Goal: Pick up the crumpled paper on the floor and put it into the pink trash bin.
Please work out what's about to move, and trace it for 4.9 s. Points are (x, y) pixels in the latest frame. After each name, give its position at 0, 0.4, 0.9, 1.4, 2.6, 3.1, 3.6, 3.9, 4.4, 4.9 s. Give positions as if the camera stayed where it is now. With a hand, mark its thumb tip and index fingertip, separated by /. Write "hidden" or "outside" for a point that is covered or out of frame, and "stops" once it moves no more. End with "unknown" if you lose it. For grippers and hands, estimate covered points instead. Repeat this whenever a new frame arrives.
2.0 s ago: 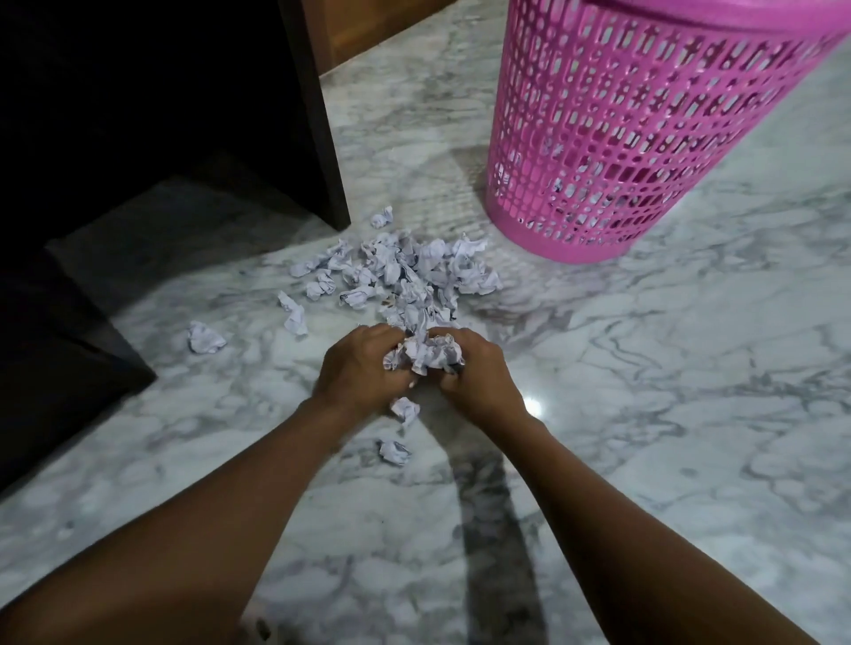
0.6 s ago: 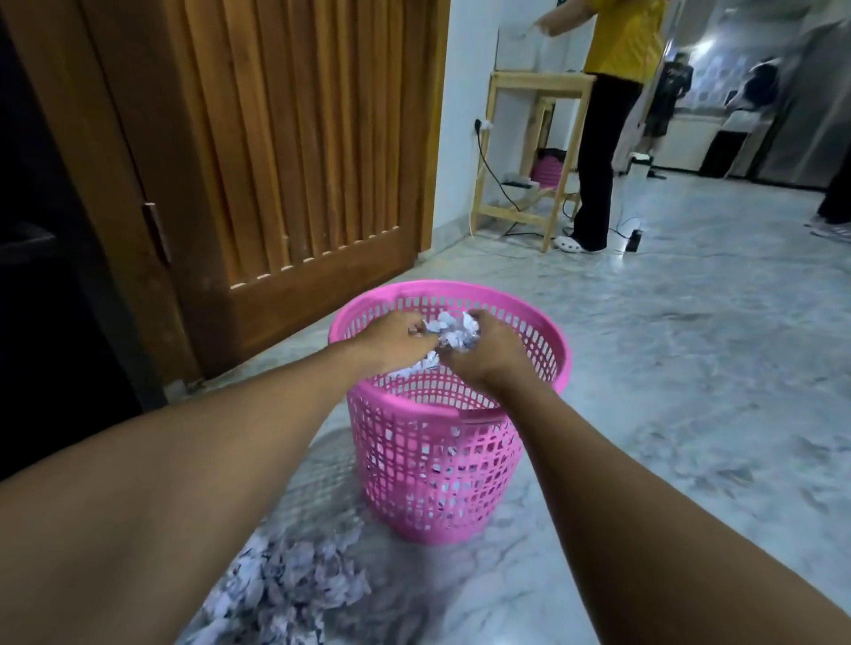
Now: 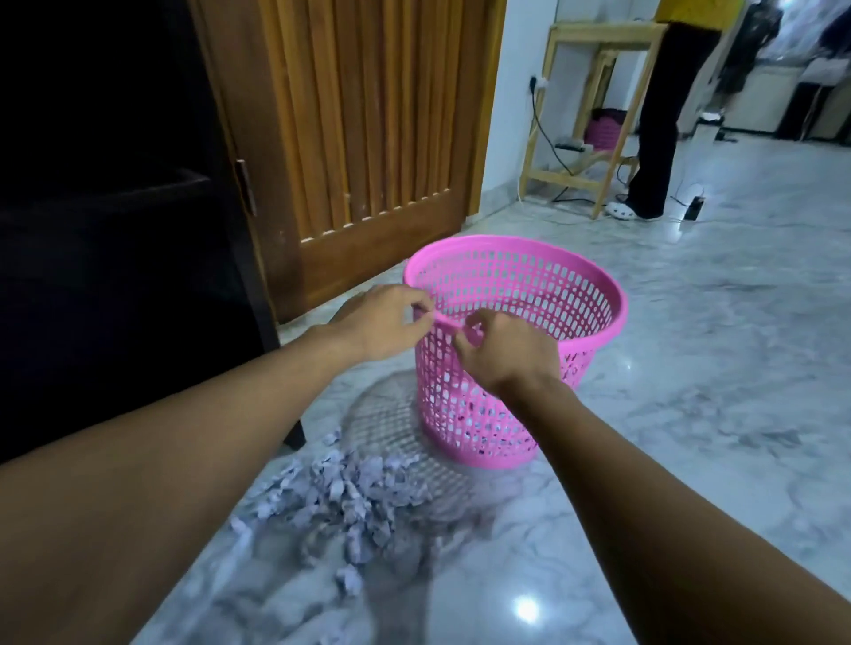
large bunch of crumpled paper: (332, 495) (332, 495) (332, 495) (332, 495) (332, 495) (332, 495) (332, 495) (347, 505) stops
crumpled paper ball: (146, 569) (146, 569) (146, 569) (129, 585) hidden hidden hidden hidden hidden hidden
crumpled paper ball: outside outside outside outside (359, 581) (381, 589) (435, 517) hidden hidden hidden
left hand: (433, 315)/(431, 324) (299, 451)/(297, 453) (207, 571)/(190, 543) (178, 575)/(154, 553) (277, 552)/(276, 549) (312, 556)/(304, 560) (262, 481)/(256, 479) (292, 484)/(289, 470) (338, 484)/(339, 461) (335, 481)/(337, 489)
right hand: (458, 330)/(471, 322) (335, 531)/(342, 502) (322, 640)/(327, 623) outside (337, 582)/(352, 574) (365, 584)/(370, 587) (404, 513)/(423, 522) (369, 570)/(408, 479) (332, 532)/(344, 466) (345, 527)/(340, 498)

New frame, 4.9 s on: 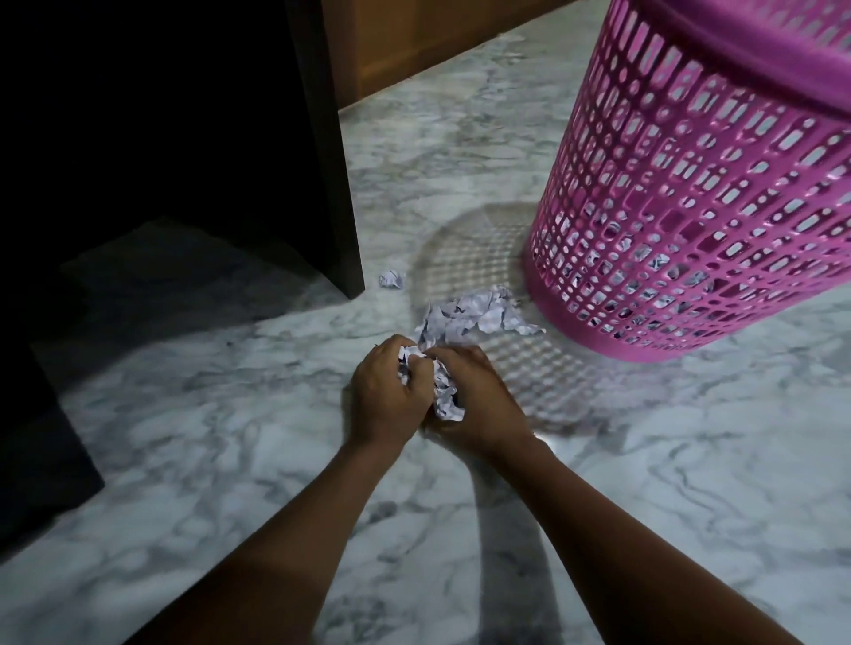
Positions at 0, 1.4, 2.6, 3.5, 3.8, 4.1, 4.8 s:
large bunch of crumpled paper: (429, 379) outside hidden hidden hidden hidden hidden
small bunch of crumpled paper: (472, 317) (472, 317) (472, 317) (472, 317) (472, 317) (459, 338) (506, 326)
left hand: (415, 354)/(413, 362) outside (526, 379)/(479, 338) (418, 344)/(413, 334) (413, 311)/(391, 278) (421, 280)/(402, 277) (404, 308)/(405, 310)
right hand: (423, 411)/(418, 375) outside (826, 67)/(788, 79) (502, 315)/(508, 274) (441, 371)/(473, 279) (435, 362)/(452, 305) (510, 307)/(487, 312)

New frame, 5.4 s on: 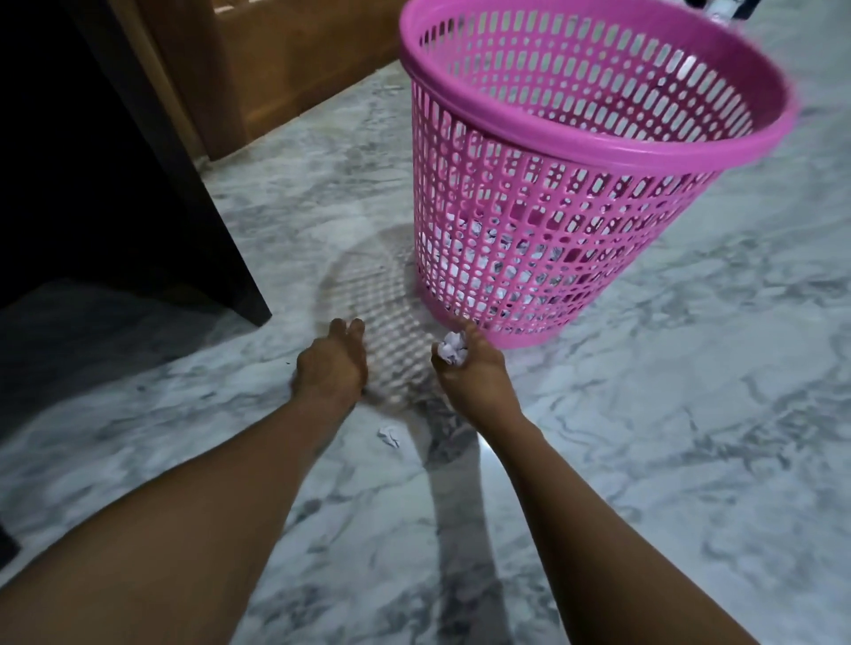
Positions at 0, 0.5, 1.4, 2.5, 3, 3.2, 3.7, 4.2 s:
pink plastic trash bin: (558, 166) (558, 166) (558, 166) (558, 166) (493, 224) (403, 275) (170, 422) (87, 424)
small bunch of crumpled paper: (452, 350) (453, 358) (480, 355) (605, 153) hidden hidden hidden hidden
crumpled paper scrap: (388, 436) (383, 434) (369, 402) hidden hidden hidden hidden hidden
left hand: (354, 337)/(348, 331) (398, 416)/(389, 413) (372, 422)/(367, 414) (463, 60)/(427, 6) (335, 145)/(337, 118) (93, 243)/(140, 198) outside outside
right hand: (442, 348)/(444, 333) (441, 362)/(453, 337) (467, 360)/(472, 343) (621, 42)/outside (675, 74)/(714, 72) (580, 50)/(598, 83) (306, 143)/(359, 184) (213, 183)/(272, 190)

